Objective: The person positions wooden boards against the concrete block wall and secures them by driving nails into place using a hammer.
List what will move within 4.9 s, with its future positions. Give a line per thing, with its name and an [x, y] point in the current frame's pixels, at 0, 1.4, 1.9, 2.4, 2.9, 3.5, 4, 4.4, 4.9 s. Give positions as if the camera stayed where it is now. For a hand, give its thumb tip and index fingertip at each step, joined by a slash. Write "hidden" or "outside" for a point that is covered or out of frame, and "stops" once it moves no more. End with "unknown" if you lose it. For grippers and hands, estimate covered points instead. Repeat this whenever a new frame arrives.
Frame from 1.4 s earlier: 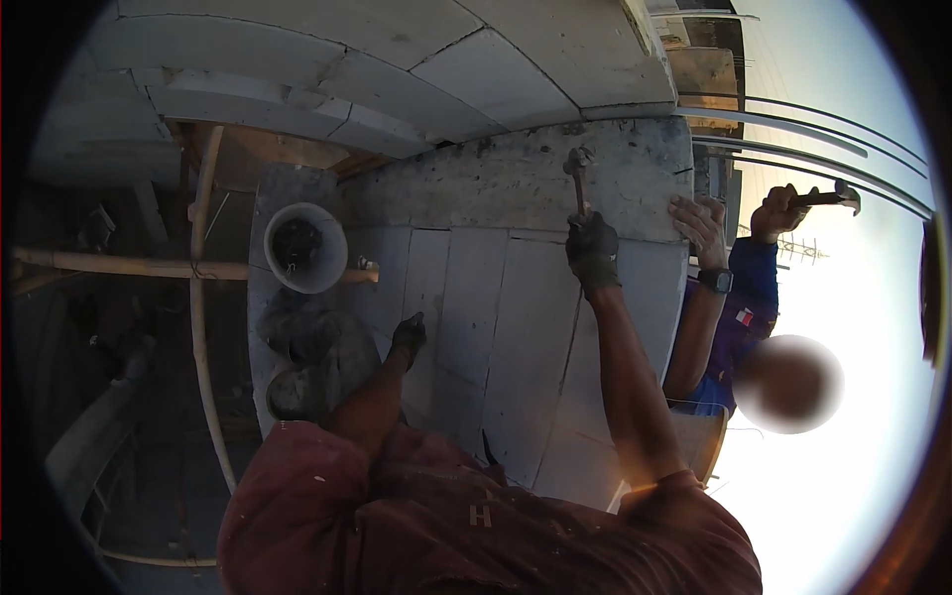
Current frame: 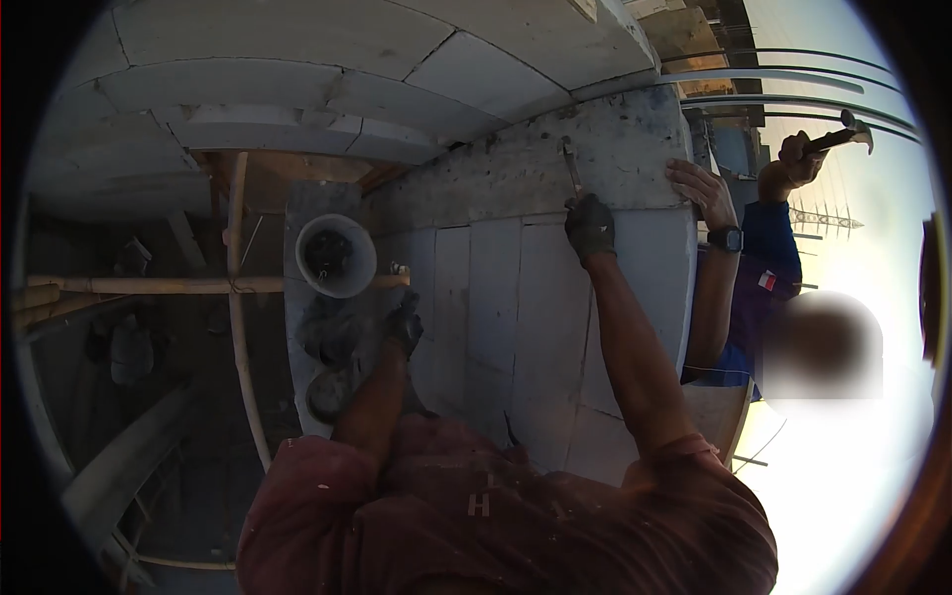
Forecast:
claw hammer: [573, 170] [468, 422] [482, 455] [467, 472] [445, 499] [452, 544] [456, 568] [443, 570] [431, 576]
white bucket of nails: [335, 256] [335, 298] [297, 382] [368, 401] [458, 404] [460, 497] [439, 544] [429, 554] [419, 543]
left hand: [415, 298]/[421, 293] [317, 296]/[327, 305] [275, 364]/[291, 365] [349, 385]/[352, 403] [469, 394]/[459, 405] [474, 496]/[466, 501] [454, 538]/[443, 535] [481, 476]/[461, 471] [463, 305]/[441, 309]
right hand: [572, 205]/[585, 209] [470, 444]/[475, 452] [479, 472]/[482, 479] [475, 478]/[475, 482] [431, 508]/[425, 509] [462, 543]/[457, 535] [465, 565]/[463, 560] [452, 567]/[449, 565] [438, 574]/[435, 571]

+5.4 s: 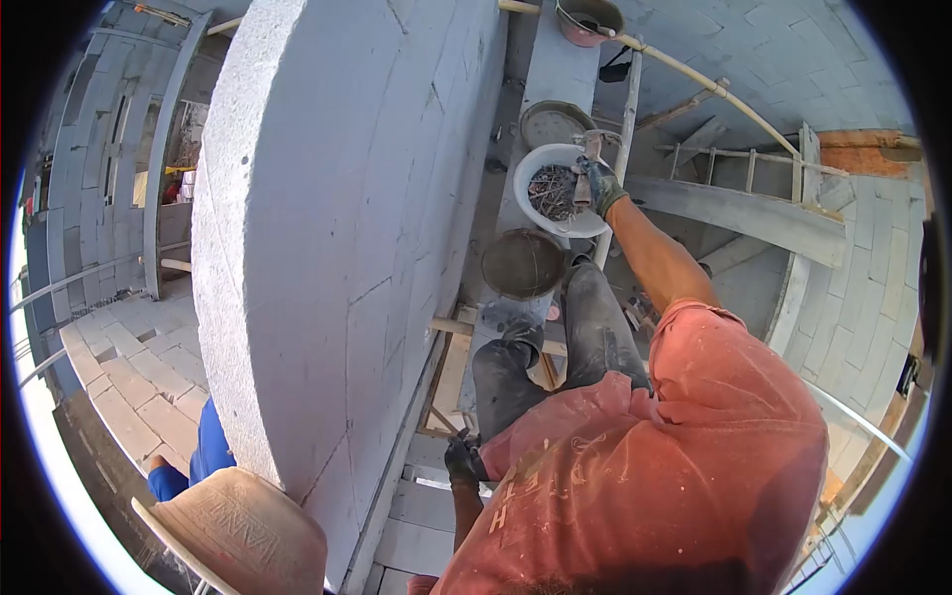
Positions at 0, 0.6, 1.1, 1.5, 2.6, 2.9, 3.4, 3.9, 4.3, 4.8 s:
claw hammer: [586, 167] [573, 187] [574, 205] [484, 232] [289, 373] [290, 340] [344, 263] [332, 226] [304, 281] [306, 289]
white bucket of nails: [562, 190] [537, 187] [518, 196] stops
left hand: [448, 437]/[465, 431] [499, 284]/[509, 286] [477, 351]/[492, 358] [463, 462]/[481, 449] outside outside outside outside outside outside
right hand: [579, 160]/[576, 162] [564, 202]/[563, 202] [589, 234]/[593, 225] [431, 249]/[423, 195] [227, 362]/[193, 365] [234, 346]/[210, 337] [196, 272]/[175, 234] [195, 226]/[173, 198] [219, 273]/[190, 264] [224, 286]/[200, 261]

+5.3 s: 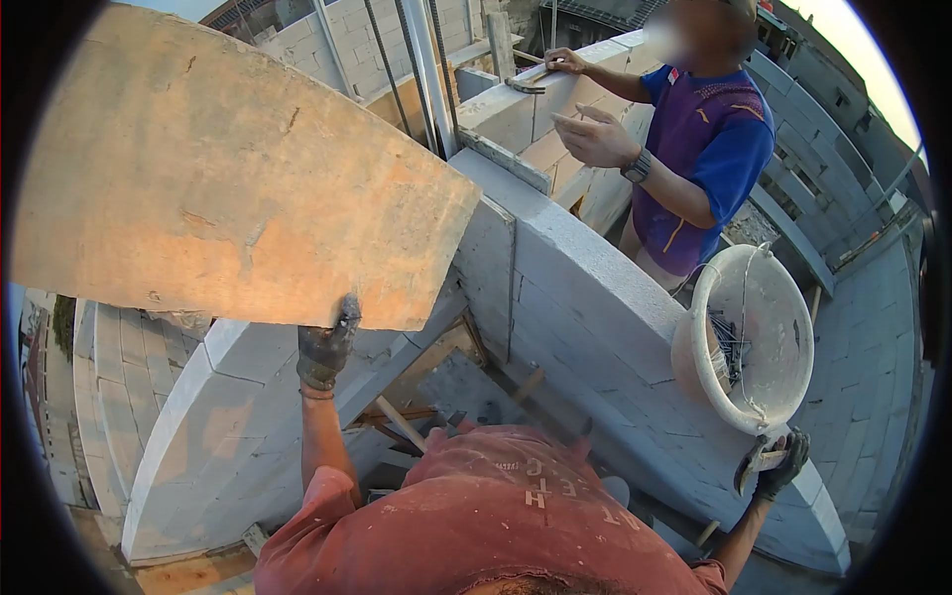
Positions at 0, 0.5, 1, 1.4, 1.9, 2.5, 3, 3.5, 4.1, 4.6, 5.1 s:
claw hammer: [762, 460] [766, 459] [730, 484] [619, 425] [568, 404] [583, 410] [548, 384] [479, 366] hidden hidden [459, 401]
tan plywood board: [245, 186] [268, 239] [275, 277] [292, 324] [219, 380] [241, 375] [321, 233] hidden hidden hidden hidden
left hand: [353, 308]/[351, 298] [302, 325]/[295, 313] [294, 334]/[292, 326] [313, 375]/[305, 364] [215, 386]/[213, 384] [221, 381]/[231, 376] [410, 496]/[423, 493] [447, 524]/[461, 525] [437, 520]/[453, 523] [441, 506]/[453, 513] [433, 493]/[439, 495]
right hand: [786, 439]/[793, 434] [785, 438]/[789, 438] [735, 469]/[755, 473] [599, 437]/[608, 436] [556, 426]/[565, 425] [568, 430]/[580, 433] [537, 400]/[548, 407] [477, 374]/[486, 366] [456, 383]/[450, 378] [462, 392]/[458, 389] [461, 391]/[461, 389]

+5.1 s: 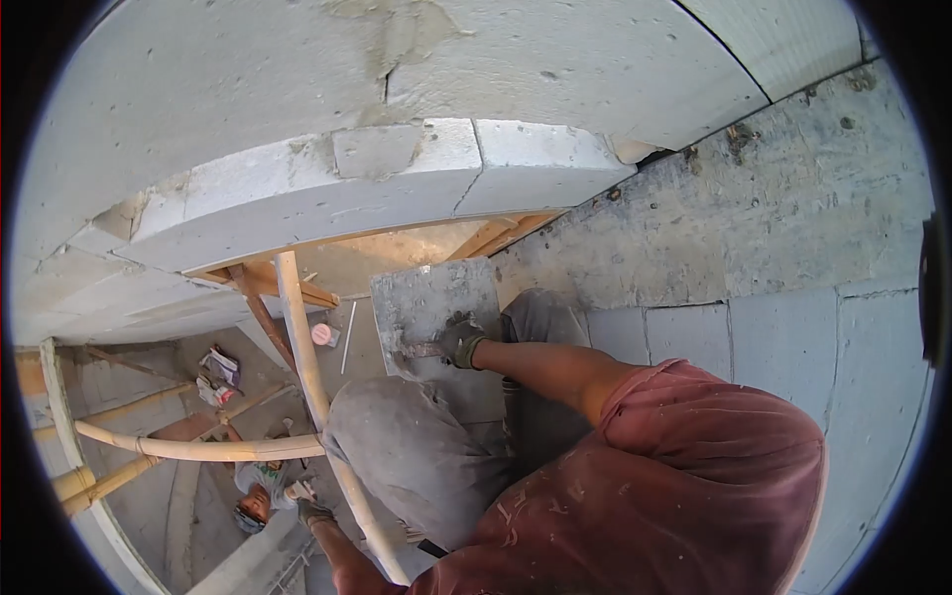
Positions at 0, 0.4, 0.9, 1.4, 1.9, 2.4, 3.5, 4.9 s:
claw hammer: [421, 351] [474, 346] [600, 329] stops
short wooden batten: [302, 492] [223, 408] [589, 204] [614, 155] [606, 165] [625, 164] [599, 169] [625, 162]
left hand: [291, 483]/[299, 485] [313, 496]/[284, 492] [608, 248]/[608, 254] [652, 183]/[647, 162] [663, 174]/[649, 163] [643, 175]/[625, 147] [637, 184]/[626, 172] [622, 141]/[645, 178]
right hand: [448, 343]/[446, 336] [479, 310]/[481, 299] [641, 252]/[639, 232] [644, 190]/[670, 190] [620, 198]/[634, 197] [598, 194]/[602, 188] [601, 211]/[610, 197] [637, 219]/[645, 213]

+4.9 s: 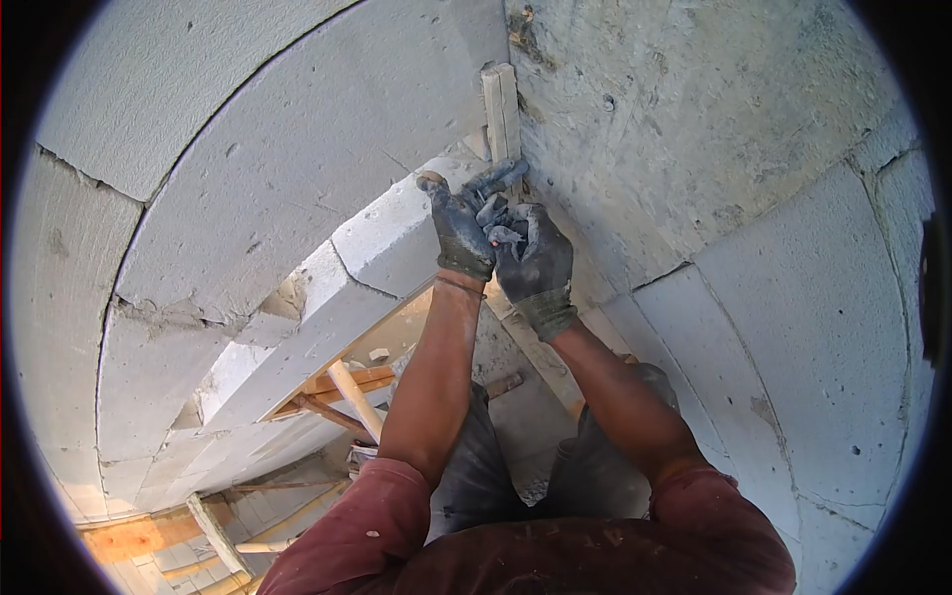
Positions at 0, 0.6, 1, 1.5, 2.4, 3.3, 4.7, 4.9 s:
claw hammer: [500, 387] [500, 387] [500, 387] [500, 387] [500, 387] [500, 387] [571, 296] [501, 254]
short wooden batten: [506, 149] [507, 153] [506, 146] [503, 133] [504, 111] hidden [492, 106] [499, 101]
left hand: [423, 169]/[509, 165] [501, 159]/[514, 169] [524, 161]/[497, 171] [513, 161]/[485, 163] [477, 161]/[493, 161] [509, 126]/[498, 130] [506, 117]/[487, 121] [510, 118]/[491, 120]
right hand: [505, 230]/[509, 217] [526, 233]/[538, 225] [535, 230]/[537, 215] [536, 212]/[530, 199] [465, 140]/[471, 126] [483, 155]/[514, 113] [577, 361]/[599, 357] [517, 315]/[538, 290]

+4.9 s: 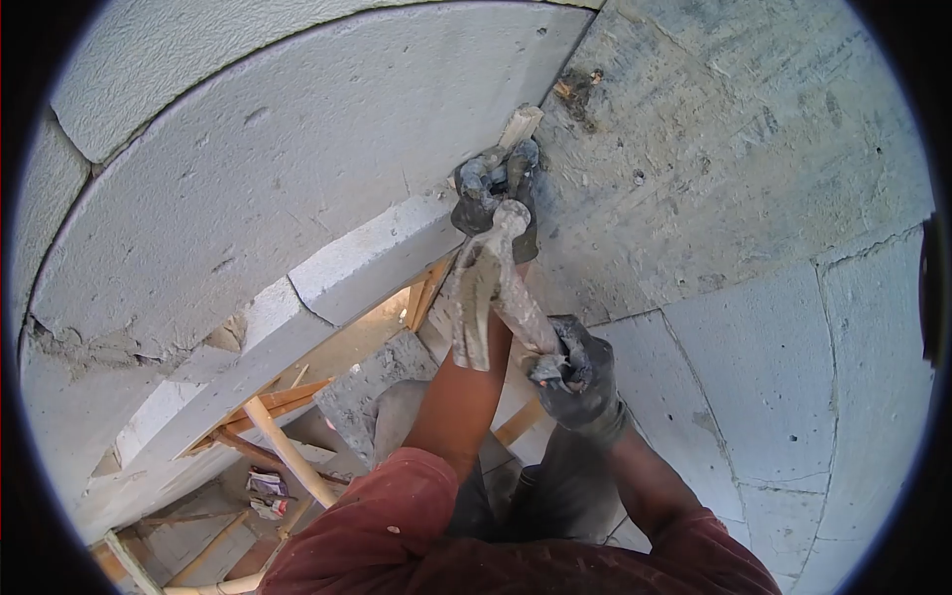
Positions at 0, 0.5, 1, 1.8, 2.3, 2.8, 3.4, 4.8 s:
claw hammer: [509, 297] [454, 277] [477, 258] [570, 299] [535, 308] [450, 286] [470, 320] [487, 271]
short wooden batten: [512, 141] [514, 139] [515, 139] [528, 138] [532, 160] [542, 176] [541, 181] [535, 164]
left hand: [518, 160]/[499, 158] [522, 159]/[500, 153] [516, 159]/[505, 158] [528, 158]/[520, 147] [514, 164]/[513, 162] [511, 164]/[522, 174] [512, 170]/[523, 176] [488, 190]/[497, 187]
right hand: [527, 358]/[542, 333] [505, 334]/[516, 321] [498, 337]/[521, 300] [554, 355]/[566, 338] [526, 358]/[539, 355] [461, 323]/[466, 332] [481, 312]/[452, 319] [496, 282]/[481, 286]

